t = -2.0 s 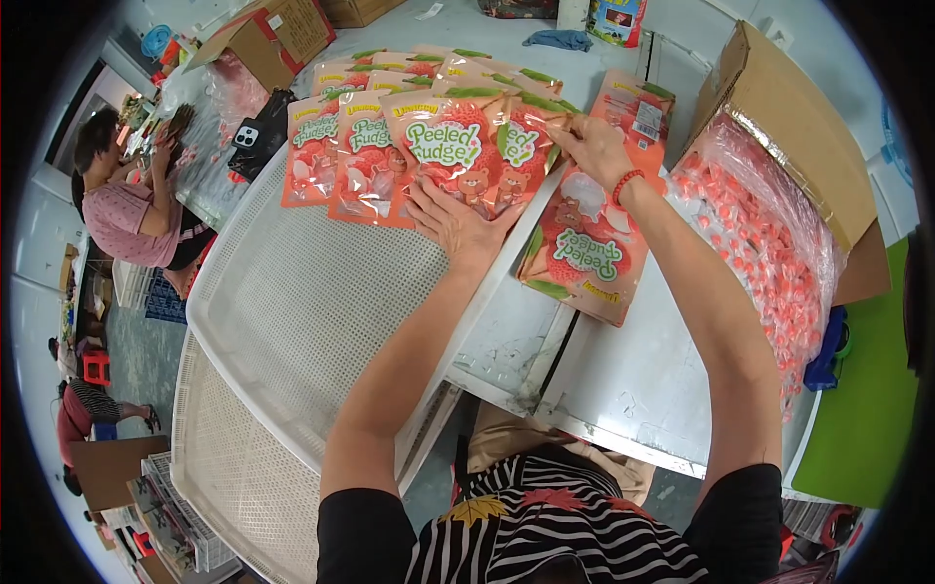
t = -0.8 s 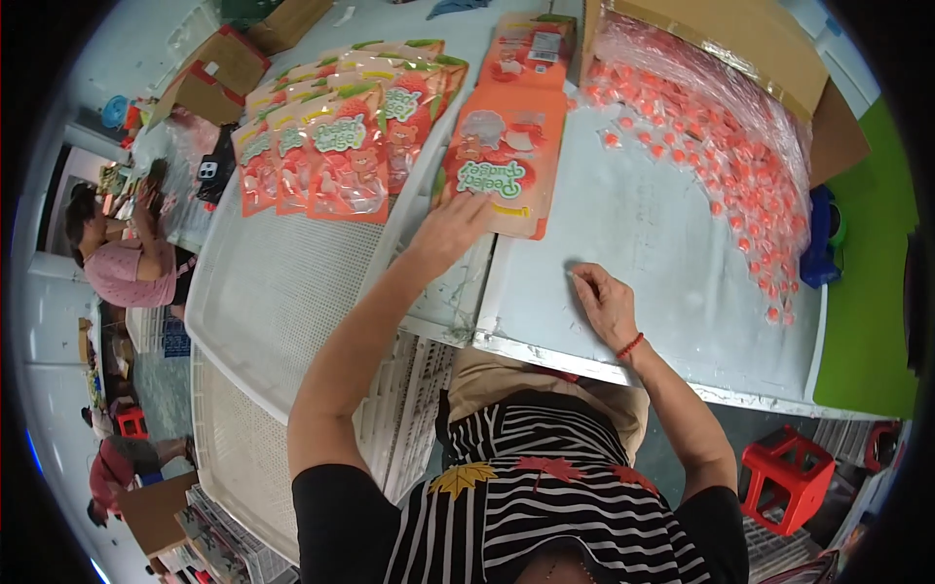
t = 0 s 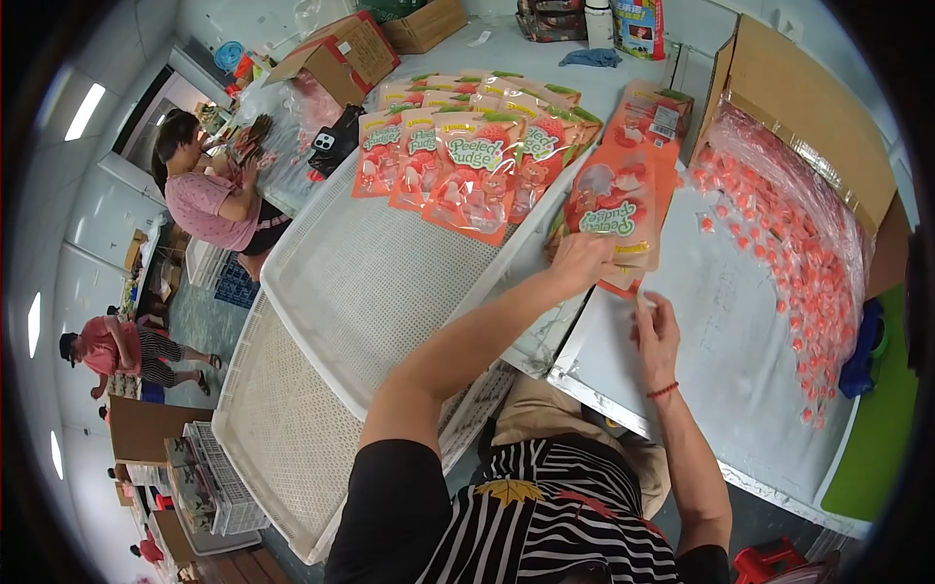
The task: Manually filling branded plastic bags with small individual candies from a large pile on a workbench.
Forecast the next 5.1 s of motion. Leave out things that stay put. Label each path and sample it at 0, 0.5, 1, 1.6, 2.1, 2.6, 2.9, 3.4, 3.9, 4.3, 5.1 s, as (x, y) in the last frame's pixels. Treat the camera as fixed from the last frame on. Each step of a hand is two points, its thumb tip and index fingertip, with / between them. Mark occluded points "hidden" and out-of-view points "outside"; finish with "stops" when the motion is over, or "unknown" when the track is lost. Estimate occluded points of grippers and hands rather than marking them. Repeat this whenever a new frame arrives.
orange Peeled Fudge pouch: (611, 212) (641, 244) (673, 267) (686, 358) (676, 366) (650, 361) (615, 346) (582, 345) (590, 349) (584, 331) (551, 314)
handful of wrapped red candies: hidden hidden hidden hidden hidden (775, 283) (719, 319) (708, 346) (705, 337) (666, 348) (666, 356)
left hand: (611, 271)/(616, 252) (642, 284)/(639, 269) (685, 315)/(695, 298) (678, 425)/(734, 354) (666, 413)/(703, 352) (630, 387)/(637, 307) (602, 365)/(586, 288) (576, 360)/(557, 294) (580, 361)/(563, 294) (579, 350)/(556, 283) (548, 338)/(517, 277)
right hand: (642, 301)/(636, 302) (659, 291)/(656, 306) (674, 335)/(681, 333) (724, 346)/(697, 339) (703, 362)/(684, 351) (755, 278)/(774, 265) (706, 329)/(725, 303) (787, 376)/(779, 359) (699, 367)/(721, 326) (647, 361)/(659, 340) (709, 217)/(708, 199)

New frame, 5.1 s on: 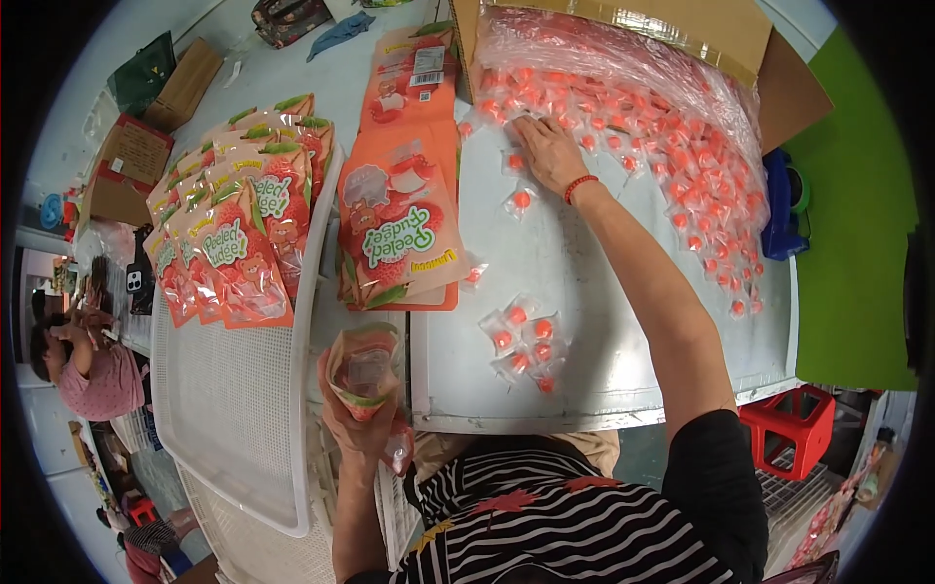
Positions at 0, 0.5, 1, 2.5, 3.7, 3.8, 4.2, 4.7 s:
orange Peeled Fudge pouch: (367, 383) (370, 375) (352, 383) (374, 370) (366, 372) (362, 374) (354, 377) (395, 396)
handful of wrapped red candies: (523, 158) (519, 238) (511, 238) (498, 280) stops
handful of wrapped red candies: hidden hidden hidden (611, 183) (607, 229) (608, 242) (607, 235) (576, 261)
left hand: (391, 387)/(323, 352) (394, 385)/(326, 345) (385, 384)/(319, 354) (402, 371)/(343, 338) (395, 374)/(344, 344) (392, 377)/(342, 346) (385, 376)/(334, 348) (420, 395)/(365, 356)
right hand: (526, 143)/(518, 124) (577, 159)/(555, 150) (548, 180)/(526, 176) (634, 185)/(626, 167) (611, 240)/(609, 217) (648, 229)/(638, 210) (690, 206)/(679, 196) (563, 287)/(565, 263)

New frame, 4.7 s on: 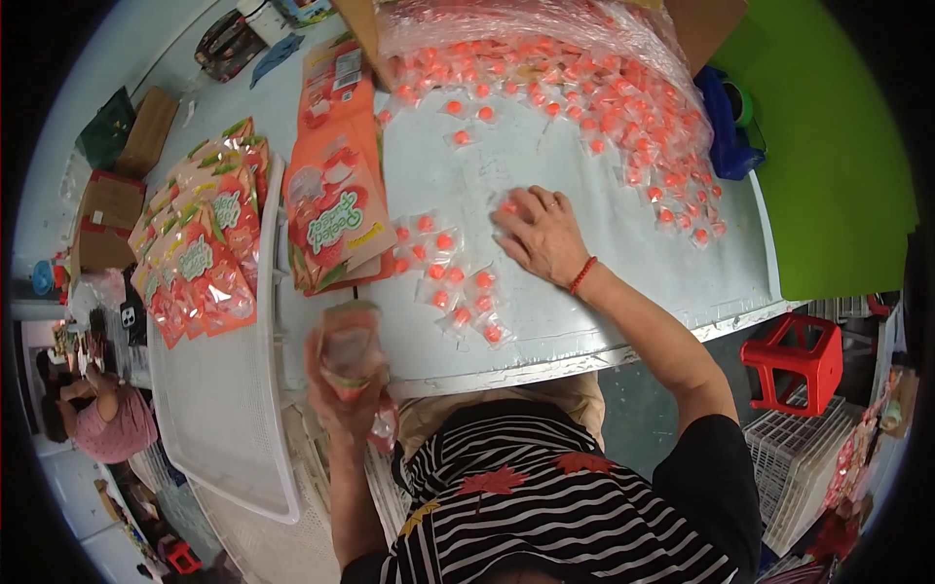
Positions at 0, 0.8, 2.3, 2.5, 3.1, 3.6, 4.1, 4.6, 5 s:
orange Peeled Fudge pouch: (351, 362) (405, 311) (393, 320) (396, 307) (372, 302) (332, 333) (359, 321) (396, 297) (400, 320)
handful of wrapped red candies: (467, 301) (467, 301) (470, 234) (418, 249) hidden hidden hidden hidden hidden
handful of wrapped red candies: (421, 244) (421, 244) (421, 244) (421, 244) (421, 244) (419, 235) (451, 252) (402, 239) hidden
handful of wrapped red candies: (523, 216) (449, 241) hidden hidden hidden hidden hidden hidden hidden
left hand: (377, 360)/(317, 327) (455, 300)/(389, 254) (427, 320)/(366, 276) (439, 307)/(373, 264) (420, 311)/(337, 271) (374, 333)/(298, 313) (400, 316)/(310, 291) (447, 295)/(367, 251) (456, 297)/(364, 246)
right hand: (506, 240)/(503, 216) (443, 228)/(440, 223) (461, 189)/(445, 202) (407, 232)/(406, 230) (417, 277)/(407, 244) (403, 254)/(413, 204) (441, 263)/(438, 245) (389, 215)/(394, 213) (392, 297)/(394, 277)

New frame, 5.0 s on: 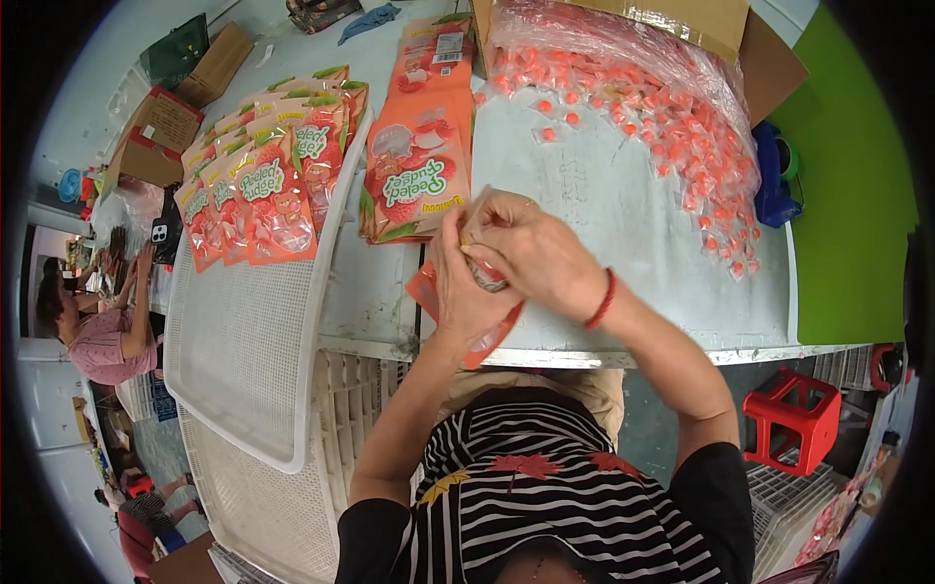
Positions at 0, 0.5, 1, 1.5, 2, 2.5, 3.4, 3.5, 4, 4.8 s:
orange Peeled Fudge pouch: (472, 280) (506, 304) (506, 305) (523, 315) (527, 317) (516, 321) (318, 274) (272, 256) (280, 197) (279, 196)
left hand: (522, 272)/(451, 205) (482, 242)/(497, 243) (500, 261)/(512, 247) (470, 244)/(492, 248) (496, 260)/(500, 262) (494, 269)/(494, 268) (272, 227)/(284, 231) (228, 225)/(232, 223) (330, 219)/(261, 199) (341, 200)/(263, 188)
right hand: (477, 253)/(479, 237) (532, 293)/(549, 273) (534, 311)/(566, 303) (564, 269)/(575, 253) (545, 292)/(571, 282) (530, 295)/(553, 280) (398, 261)/(428, 243) (326, 230)/(356, 213) (310, 159)/(328, 140) (507, 249)/(504, 237)

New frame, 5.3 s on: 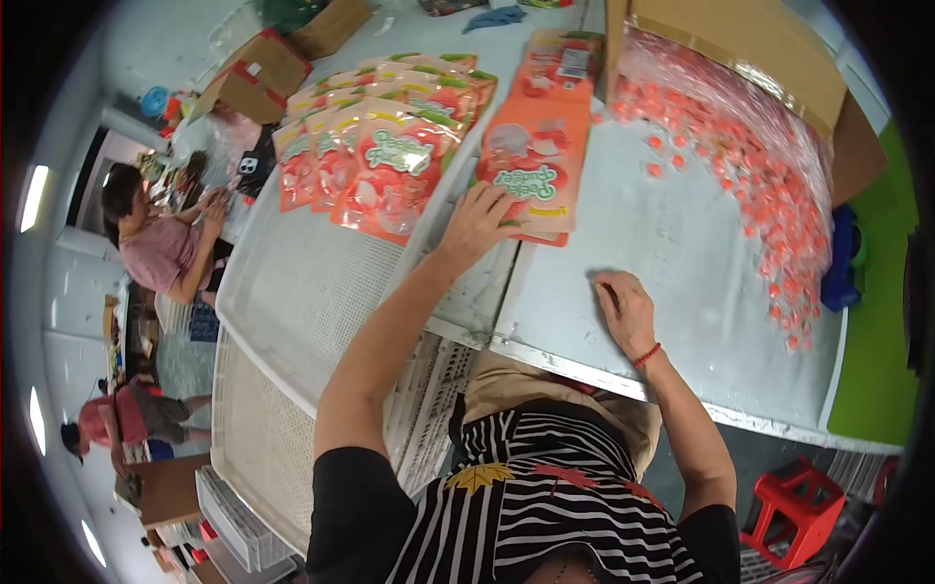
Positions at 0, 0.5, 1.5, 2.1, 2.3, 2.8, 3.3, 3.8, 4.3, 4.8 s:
orange Peeled Fudge pouch: (527, 171) (527, 178) (555, 183) (589, 215) (617, 242) (620, 292) (649, 320) (561, 257) (541, 326) (529, 326)
orange Peeled Fudge pouch: hidden hidden (519, 156) (535, 172) stops
handful of wrapped red candies: hidden hidden hidden hidden hidden hidden hidden (757, 240) (696, 271) (695, 269)
left hand: (515, 232)/(515, 198) (510, 247)/(519, 225) (556, 238)/(536, 228) (601, 271)/(623, 250) (630, 300)/(663, 279) (613, 366)/(675, 300) (651, 348)/(687, 283) (584, 263)/(570, 194) (554, 332)/(527, 253) (545, 337)/(511, 262)
right hand: (601, 287)/(601, 280) (604, 289)/(600, 281) (584, 243)/(582, 213) (617, 258)/(600, 248) (644, 273)/(626, 255) (648, 288)/(618, 283) (693, 323)/(683, 325) (732, 235)/(752, 221) (694, 299)/(717, 272) (676, 269)/(703, 242)

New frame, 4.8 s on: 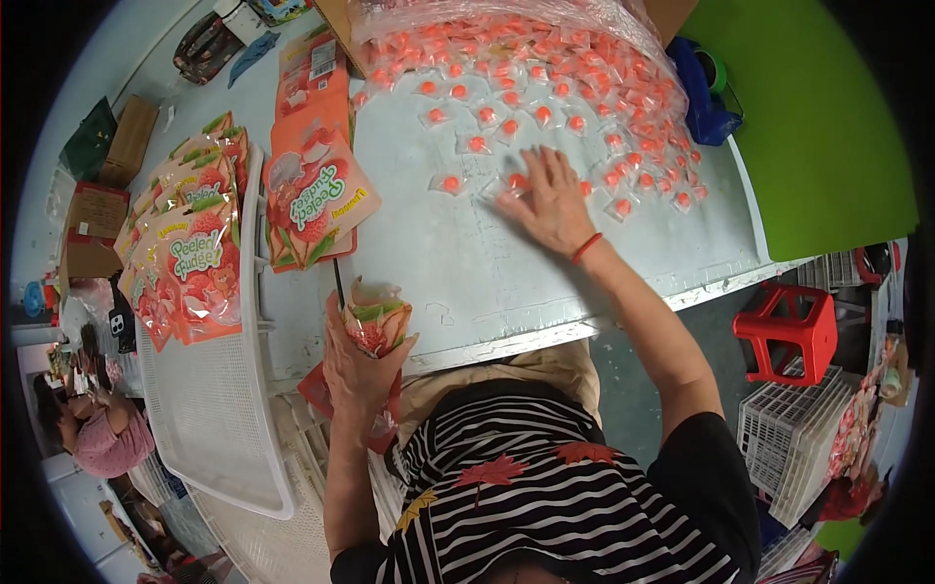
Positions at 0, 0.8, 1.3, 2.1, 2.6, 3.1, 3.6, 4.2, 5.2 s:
orange Peeled Fudge pouch: (368, 350) (358, 352) (359, 351) (324, 352) (325, 353) (328, 352) (334, 353) (332, 351) (333, 359)
handful of wrapped red candies: (526, 190) (423, 258) (426, 271) stops
handful of wrapped red candies: hidden hidden hidden hidden (496, 126) (496, 126) (492, 129) (534, 167) (509, 161)
left hand: (408, 340)/(332, 292) (393, 341)/(318, 302) (394, 343)/(322, 302) (355, 338)/(281, 314) (360, 342)/(287, 312) (361, 343)/(289, 316) (366, 347)/(294, 314) stops
right hand: (509, 199)/(527, 155) (397, 253)/(395, 214) (490, 116)/(499, 90) (470, 232)/(459, 213) (445, 180)/(461, 145) (433, 181)/(441, 145) (472, 127)/(466, 111) (576, 216)/(574, 197) (527, 115)/(507, 117)

